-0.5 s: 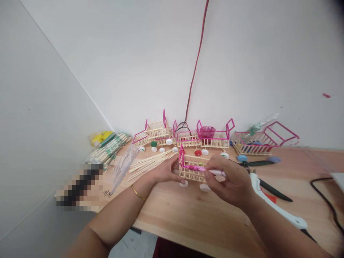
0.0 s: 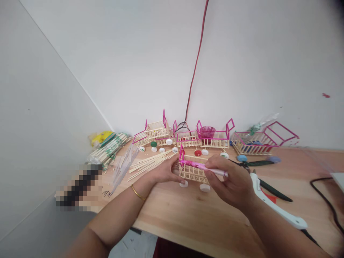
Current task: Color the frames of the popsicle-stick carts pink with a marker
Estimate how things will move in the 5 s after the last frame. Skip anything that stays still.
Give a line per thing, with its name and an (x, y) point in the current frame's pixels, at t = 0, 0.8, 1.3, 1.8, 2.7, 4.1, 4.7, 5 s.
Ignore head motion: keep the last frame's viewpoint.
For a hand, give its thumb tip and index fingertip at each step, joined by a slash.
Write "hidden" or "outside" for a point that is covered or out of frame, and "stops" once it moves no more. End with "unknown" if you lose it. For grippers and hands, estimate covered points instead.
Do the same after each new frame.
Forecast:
pink and white marker: (207, 168) (205, 169) (206, 169) (207, 168) (205, 170) (208, 164) (216, 146) (209, 144)
left hand: (186, 186)/(190, 158) (187, 186)/(190, 158) (187, 186)/(190, 158) (187, 186)/(190, 159) (186, 186)/(190, 159) (186, 187)/(190, 159) (185, 186)/(187, 153) (186, 185)/(187, 150)
right hand: (207, 171)/(207, 169) (207, 172)/(207, 170) (207, 172)/(206, 170) (208, 170)/(207, 168) (207, 170)/(207, 172) (210, 164)/(209, 164) (215, 155)/(211, 149) (207, 158)/(204, 151)

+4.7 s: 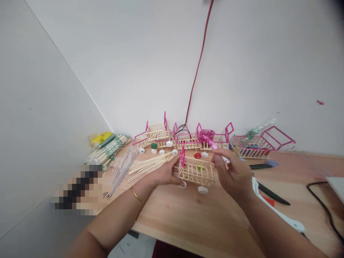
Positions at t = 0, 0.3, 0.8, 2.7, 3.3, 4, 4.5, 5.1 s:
wooden stick cart with pink handle and bottle-cap wheels: (195, 171) (195, 171) (193, 173) (195, 174) (195, 176) (194, 175) (194, 177) (193, 178)
pink and white marker: (216, 148) (210, 147) (200, 147) (225, 135) (206, 128) (209, 127) (234, 127) (190, 148)
left hand: (185, 189)/(187, 156) (186, 187)/(187, 153) (178, 193)/(185, 153) (184, 184)/(184, 185) (183, 186)/(180, 180) (181, 197)/(186, 174) (183, 193)/(188, 173) (184, 190)/(190, 176)
right hand: (216, 158)/(211, 152) (207, 160)/(204, 153) (199, 179)/(198, 155) (228, 134)/(225, 131) (204, 126)/(206, 128) (205, 126)/(206, 129) (247, 120)/(241, 126) (188, 143)/(193, 146)

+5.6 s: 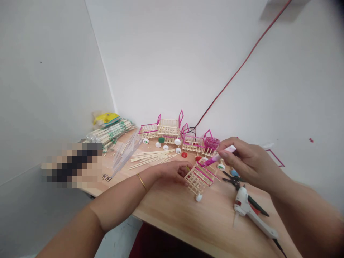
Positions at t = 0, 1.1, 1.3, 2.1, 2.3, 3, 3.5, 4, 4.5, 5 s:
pink and white marker: (218, 156) (224, 157) (231, 162) (221, 158) (215, 156) (213, 163) (230, 178) (257, 209) (251, 206) (250, 209)
right hand: (220, 151)/(219, 154) (223, 151)/(222, 154) (232, 155)/(231, 159) (226, 155)/(222, 157) (216, 155)/(214, 155) (211, 164)/(211, 164) (226, 181)/(225, 178) (265, 217)/(260, 210) (256, 212)/(253, 210) (255, 216)/(253, 213)

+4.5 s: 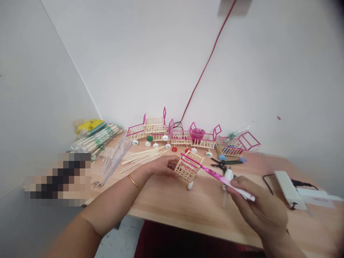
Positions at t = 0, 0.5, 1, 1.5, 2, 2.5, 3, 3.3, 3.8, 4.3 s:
pink and white marker: (227, 183) (227, 186) (225, 185) (219, 187) (219, 189) (219, 189) (219, 189) (221, 185) (220, 186) (218, 189)
right hand: (230, 187)/(229, 185) (231, 190)/(230, 188) (227, 190)/(227, 188) (220, 190)/(218, 193) (221, 193)/(219, 197) (221, 192)/(219, 193) (222, 192)/(220, 193) (225, 190)/(224, 190) (224, 190)/(223, 189) (218, 193)/(217, 193)

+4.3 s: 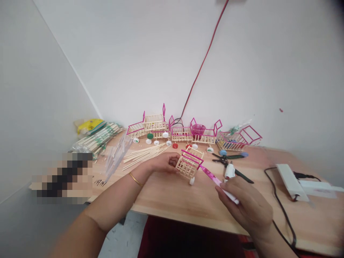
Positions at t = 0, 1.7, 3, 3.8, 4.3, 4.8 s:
pink and white marker: (219, 183) hidden (225, 182) (222, 186) (220, 184) (210, 187)

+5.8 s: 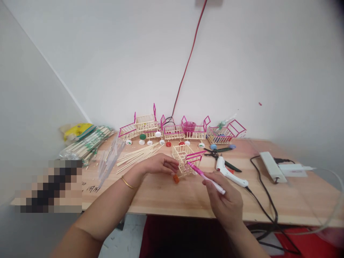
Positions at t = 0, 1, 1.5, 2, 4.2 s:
pink and white marker: (206, 178) (203, 180) (205, 179) (203, 176) (218, 163)
left hand: (174, 177)/(180, 165) (175, 176)/(180, 166) (174, 176)/(180, 166) (175, 176)/(180, 166) (177, 172)/(174, 160)
right hand: (207, 181)/(203, 175) (203, 182)/(199, 177) (204, 182)/(200, 176) (204, 181)/(200, 175) (199, 179)/(214, 159)

